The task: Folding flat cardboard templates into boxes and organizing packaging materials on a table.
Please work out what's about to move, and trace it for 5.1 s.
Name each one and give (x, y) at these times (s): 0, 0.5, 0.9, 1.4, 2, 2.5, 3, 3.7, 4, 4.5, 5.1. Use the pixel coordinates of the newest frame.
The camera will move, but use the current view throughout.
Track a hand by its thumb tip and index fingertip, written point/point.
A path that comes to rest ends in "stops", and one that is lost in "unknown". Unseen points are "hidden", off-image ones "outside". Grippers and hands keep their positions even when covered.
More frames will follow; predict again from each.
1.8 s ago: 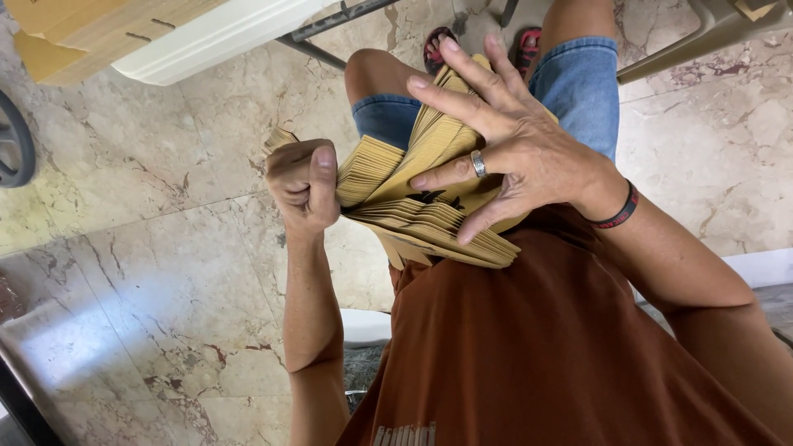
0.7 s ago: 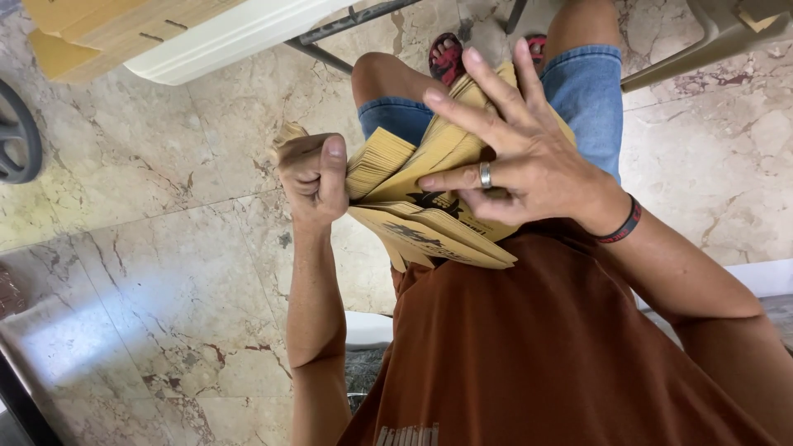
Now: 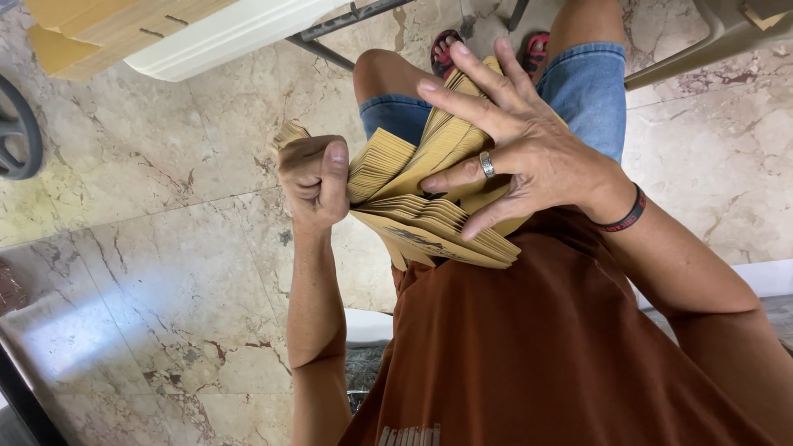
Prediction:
stack of printed cardboard box templates: (431, 186) (432, 185) (432, 187) (432, 185) (431, 184) (440, 137) (464, 122) (460, 134) (449, 176) (327, 185) hidden
thin bunch of cardboard box templates: hidden hidden hidden hidden hidden (425, 191) (440, 193) outside outside stops
left hand: (338, 141)/(319, 187) (337, 140)/(319, 187) (340, 137)/(319, 185) (340, 140)/(321, 186) (342, 144)/(320, 188) (394, 44)/(376, 100) (421, 85)/(421, 39) (424, 109)/(409, 41) (411, 146)/(387, 47) (271, 210)/(244, 104) outside
right hand: (458, 242)/(421, 184) (457, 229)/(425, 184) (444, 181)/(415, 183) (453, 247)/(418, 187) (451, 224)/(422, 188) (486, 175)/(483, 148) (598, 193)/(577, 184) outside (687, 114)/(608, 105) (437, 183)/(429, 138) unknown

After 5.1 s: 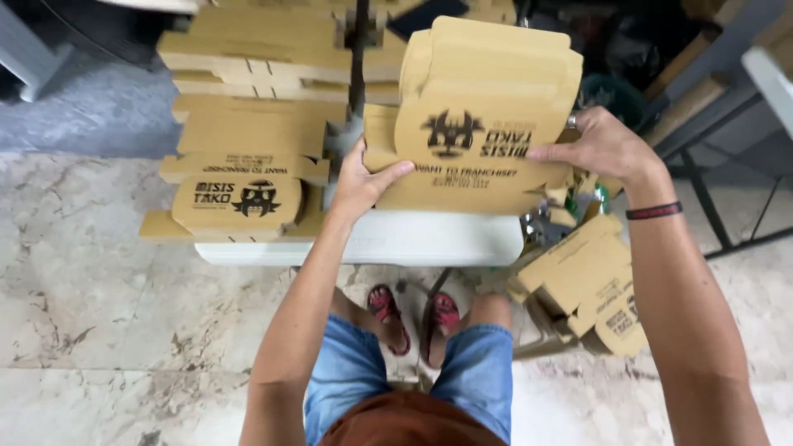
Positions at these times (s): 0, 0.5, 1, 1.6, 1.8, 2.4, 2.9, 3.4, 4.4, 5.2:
stack of printed cardboard box templates: (477, 130) (473, 129) (481, 128) (269, 149) (230, 155) (227, 164) (224, 153) (238, 159) (249, 171) (254, 166)
left hand: (412, 172)/(393, 137) (412, 182)/(395, 157) (402, 186)/(389, 159) (174, 160)/(192, 127) (146, 158)/(163, 131) (153, 181)/(164, 152) (132, 214)/(109, 172) (140, 233)/(146, 196) (148, 165)/(149, 149) (178, 184)/(184, 177)
right hand: (522, 163)/(538, 149) (518, 158)/(546, 130) (533, 188)/(552, 176) (353, 153)/(357, 134) (306, 149)/(305, 139) (302, 175)/(302, 165) (288, 220)/(327, 178) (315, 234)/(322, 202) (333, 197)/(331, 179) (330, 195)/(333, 175)

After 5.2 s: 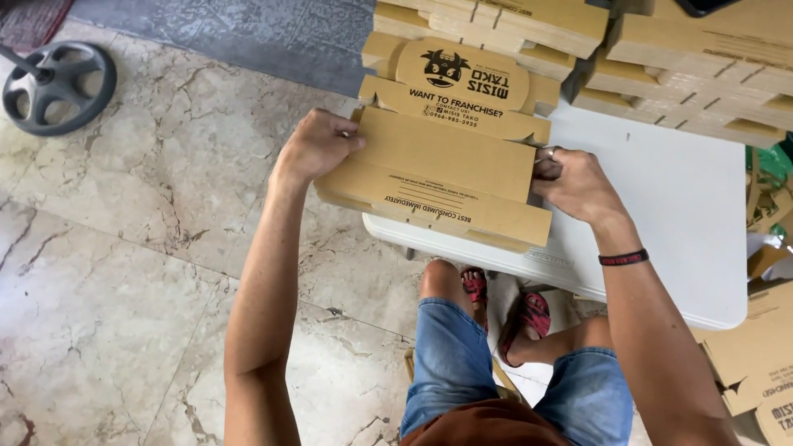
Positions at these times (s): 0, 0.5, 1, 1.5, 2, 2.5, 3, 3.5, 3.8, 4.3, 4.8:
stack of printed cardboard box templates: (446, 139) (451, 136) (446, 145) (447, 139) (473, 140) (441, 142) (446, 139) (449, 142) (452, 138) (460, 140) (462, 140)
left hand: (364, 143)/(366, 133) (366, 168)/(347, 114) (365, 220)/(350, 128) (399, 219)/(397, 173) (409, 190)/(387, 125) (347, 94)/(347, 90) (351, 121)/(347, 111) (352, 117)/(348, 108) (351, 118)/(345, 109) (357, 121)/(348, 110) (348, 118)/(346, 112)
right hand: (516, 189)/(523, 164) (548, 191)/(554, 169) (510, 251)/(537, 204) (503, 248)/(527, 203) (550, 226)/(565, 193) (530, 171)/(528, 163) stops

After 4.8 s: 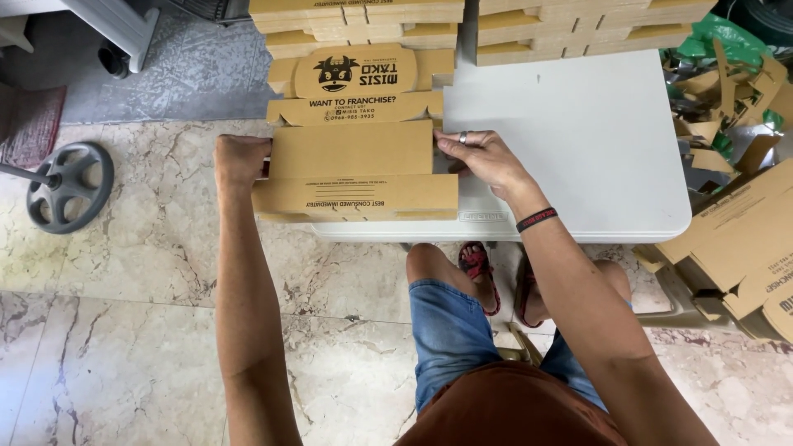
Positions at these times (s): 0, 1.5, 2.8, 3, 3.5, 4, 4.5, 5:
stack of printed cardboard box templates: hidden (791, 258) outside outside outside (706, 137) (687, 127) (715, 155)
left hand: (271, 148)/(268, 143) (686, 266)/(701, 216) (717, 247)/(685, 213) (785, 260)/(762, 212) (757, 198)/(701, 110) (595, 180)/(568, 147) (613, 180)/(590, 155) (611, 179)/(588, 167)
right hand: (433, 141)/(435, 137) outside outside outside outside outside outside outside

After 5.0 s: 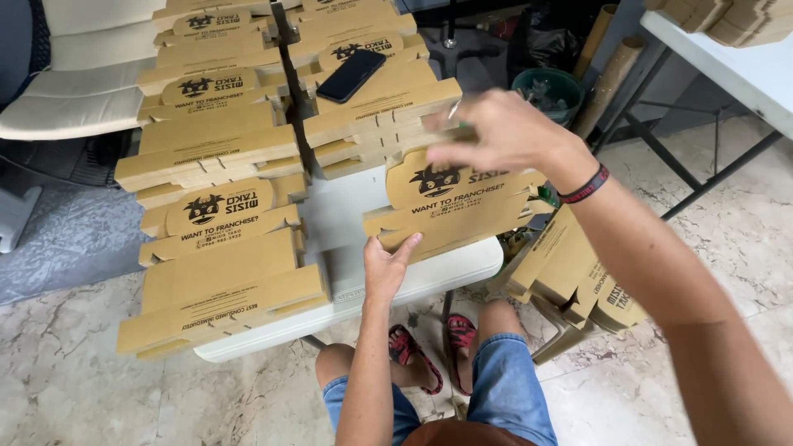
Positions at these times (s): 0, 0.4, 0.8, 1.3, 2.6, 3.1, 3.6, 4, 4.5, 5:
stack of printed cardboard box templates: (456, 204) (463, 208) (496, 263) (474, 317) (392, 436) (395, 444) (388, 440) (414, 435) (415, 443) (418, 445)
left hand: (419, 236)/(406, 232) (418, 239)/(409, 232) (349, 305)/(304, 270) (433, 325)/(416, 338) (322, 433)/(317, 392) (370, 376)/(367, 353) (350, 366)/(349, 391) (327, 375)/(333, 411) (316, 394)/(328, 437) (310, 402)/(327, 440)
right hand: (441, 146)/(472, 134) (439, 205)/(479, 173) (499, 254)/(574, 240) (509, 320)/(541, 344) (415, 395)/(451, 380) (389, 403)/(429, 395) (380, 416)/(411, 396) (427, 382)/(428, 367) (467, 441)/(450, 430) (457, 435)/(439, 421)

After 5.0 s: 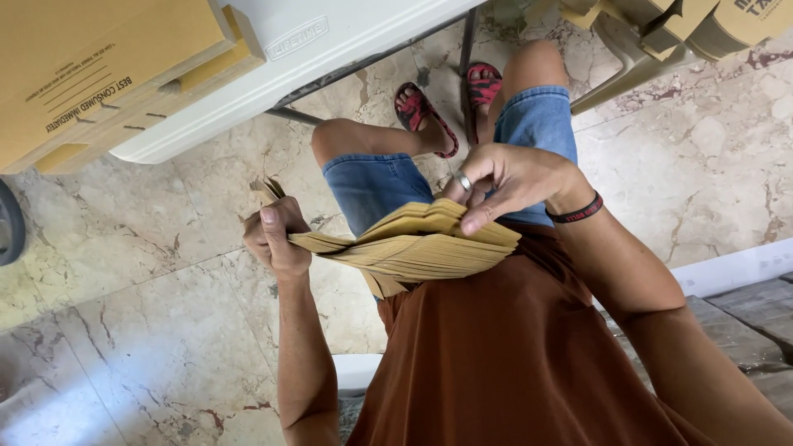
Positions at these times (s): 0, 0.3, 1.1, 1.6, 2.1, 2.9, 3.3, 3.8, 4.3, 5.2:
stack of printed cardboard box templates: (409, 245) (409, 234) (408, 243) (401, 238) (407, 240) (404, 237) (406, 234) (396, 238) stops
left hand: (265, 210)/(305, 241) (270, 202)/(302, 235) (263, 215)/(298, 247) (268, 208)/(299, 241) (267, 222)/(299, 252) (271, 217)/(299, 248) (272, 217)/(299, 248) (275, 216)/(289, 248) stops
right hand: (457, 237)/(433, 222) (453, 215)/(435, 211) (448, 240)/(422, 217) (454, 268)/(421, 230) (450, 257)/(425, 230) (446, 269)/(409, 214) (441, 257)/(410, 209) (439, 275)/(400, 214) (439, 259)/(405, 212) (430, 274)/(396, 219)

